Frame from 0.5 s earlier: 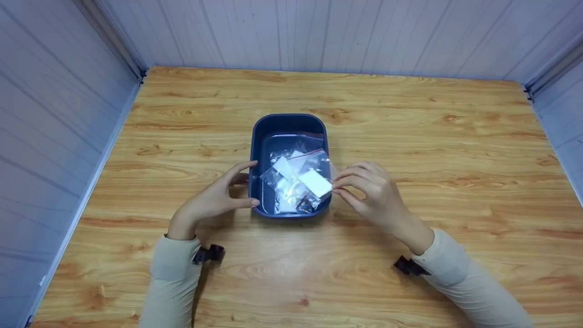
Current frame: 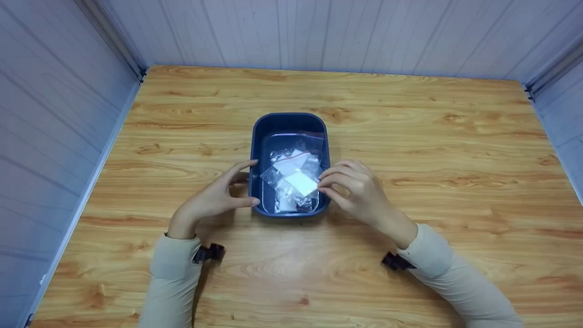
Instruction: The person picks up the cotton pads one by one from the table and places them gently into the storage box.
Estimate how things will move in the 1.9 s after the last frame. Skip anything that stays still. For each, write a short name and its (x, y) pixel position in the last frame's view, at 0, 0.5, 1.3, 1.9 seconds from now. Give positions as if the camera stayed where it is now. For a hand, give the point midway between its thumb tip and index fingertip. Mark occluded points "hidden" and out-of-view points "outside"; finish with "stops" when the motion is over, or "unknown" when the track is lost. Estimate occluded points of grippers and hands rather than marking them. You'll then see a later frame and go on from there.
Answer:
white cotton pad in clear zip bag: (302, 182) (293, 185) (290, 192) (290, 192)

